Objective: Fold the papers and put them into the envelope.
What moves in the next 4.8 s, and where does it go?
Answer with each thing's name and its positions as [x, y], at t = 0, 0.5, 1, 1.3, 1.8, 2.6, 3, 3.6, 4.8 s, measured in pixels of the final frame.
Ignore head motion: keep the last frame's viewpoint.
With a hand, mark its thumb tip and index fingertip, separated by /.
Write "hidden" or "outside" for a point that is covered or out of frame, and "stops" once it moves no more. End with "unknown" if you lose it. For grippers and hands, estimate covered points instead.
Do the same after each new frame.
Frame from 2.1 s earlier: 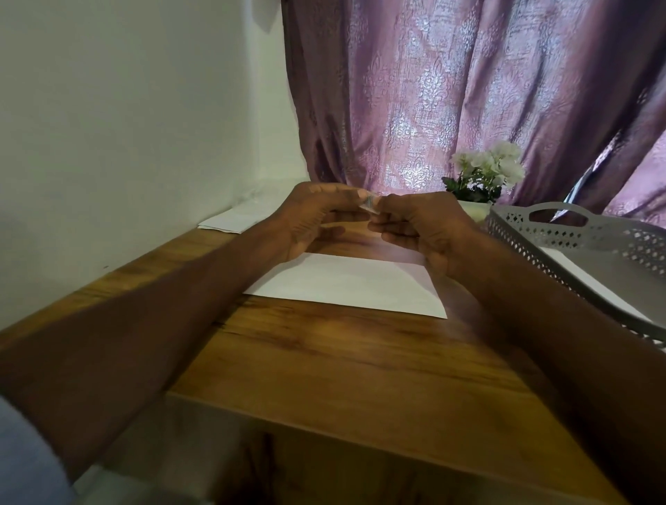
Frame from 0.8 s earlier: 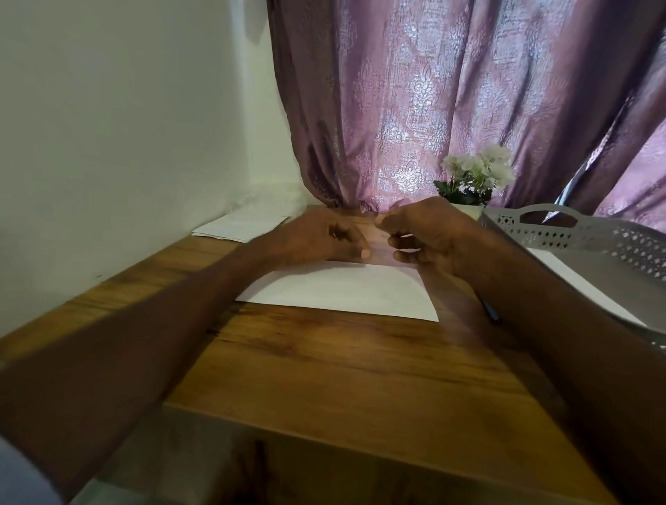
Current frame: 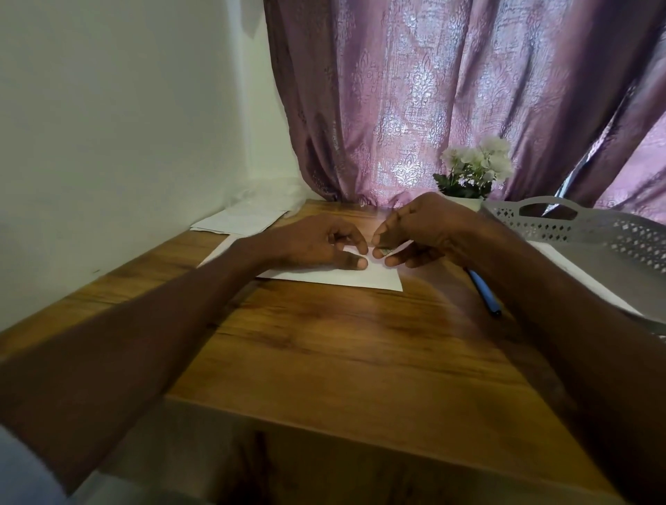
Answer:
small postage stamp: [378, 255] [381, 261] [384, 273] [385, 275] [387, 276] stops
left hand: [369, 258]/[369, 250] [369, 255]/[369, 247] [368, 257]/[367, 249] [369, 257]/[368, 248] [371, 255]/[370, 247] [383, 264]/[371, 252] [378, 264]/[370, 251] [379, 260]/[371, 251] [371, 257]/[370, 252]
right hand: [380, 243]/[378, 242] [380, 256]/[374, 252] [389, 274]/[380, 266] [388, 279]/[380, 270] [388, 283]/[384, 272] [389, 281]/[390, 260] [378, 284]/[389, 265] [391, 275]/[394, 262] [371, 275]/[394, 269]

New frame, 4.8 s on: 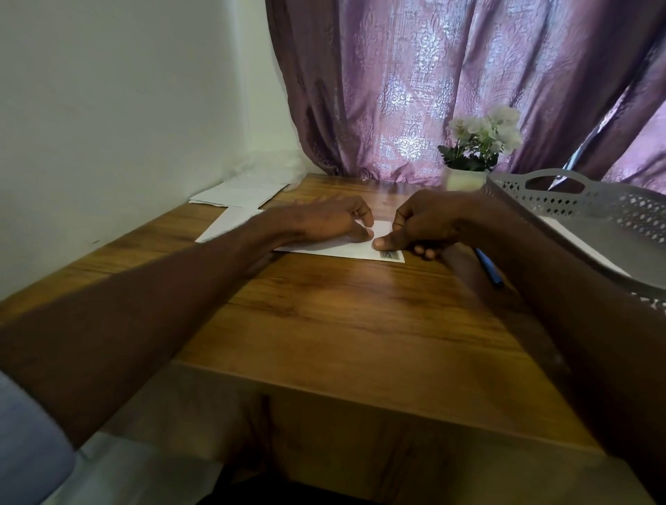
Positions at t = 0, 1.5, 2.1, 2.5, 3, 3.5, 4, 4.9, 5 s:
white envelope: [306, 234] [308, 234] [308, 234] [307, 234] [308, 234] [295, 232] [303, 233] [341, 125] [390, 90]
small postage stamp: [389, 253] hidden [392, 250] [392, 250] [392, 250] hidden hidden [423, 205] [464, 192]
left hand: [373, 230]/[372, 225] [373, 230]/[371, 223] [385, 236]/[371, 229] [383, 230]/[370, 227] [348, 169]/[337, 199] [213, 217]/[181, 223] [240, 223]/[217, 222] [241, 150]/[237, 146] [279, 106]/[277, 104]
right hand: [373, 247]/[397, 242] [385, 257]/[398, 239] [395, 243]/[406, 233] [389, 241]/[402, 235] [402, 186]/[402, 187] [380, 190]/[406, 204] [387, 218]/[403, 224] [404, 107]/[397, 113] [455, 65]/[444, 74]

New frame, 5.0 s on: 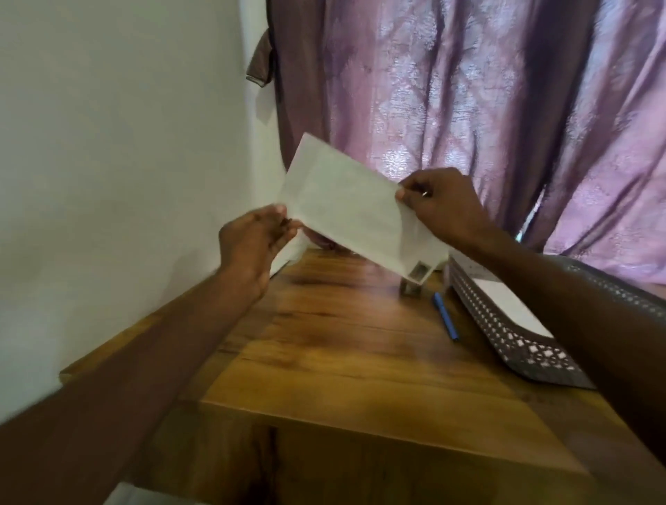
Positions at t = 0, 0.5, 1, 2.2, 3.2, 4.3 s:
white envelope: [360, 208] [539, 242] [521, 314] [516, 309] stops
small postage stamp: [418, 272] [546, 314] hidden hidden hidden hidden
small roll of stamps: [411, 285] [411, 285] hidden hidden [367, 275] [371, 280]
blue pen: [445, 315] [445, 315] [445, 315] [445, 315] [445, 315] [416, 310]
left hand: [287, 216]/[285, 214] [453, 187]/[451, 196] [477, 248]/[470, 243] [365, 273]/[361, 263] [351, 284]/[344, 288] [348, 286]/[345, 283]
right hand: [403, 191]/[398, 194] [580, 238]/[575, 236] [558, 321]/[566, 319] [404, 250]/[405, 258] [361, 272]/[370, 261] [407, 283]/[412, 276]

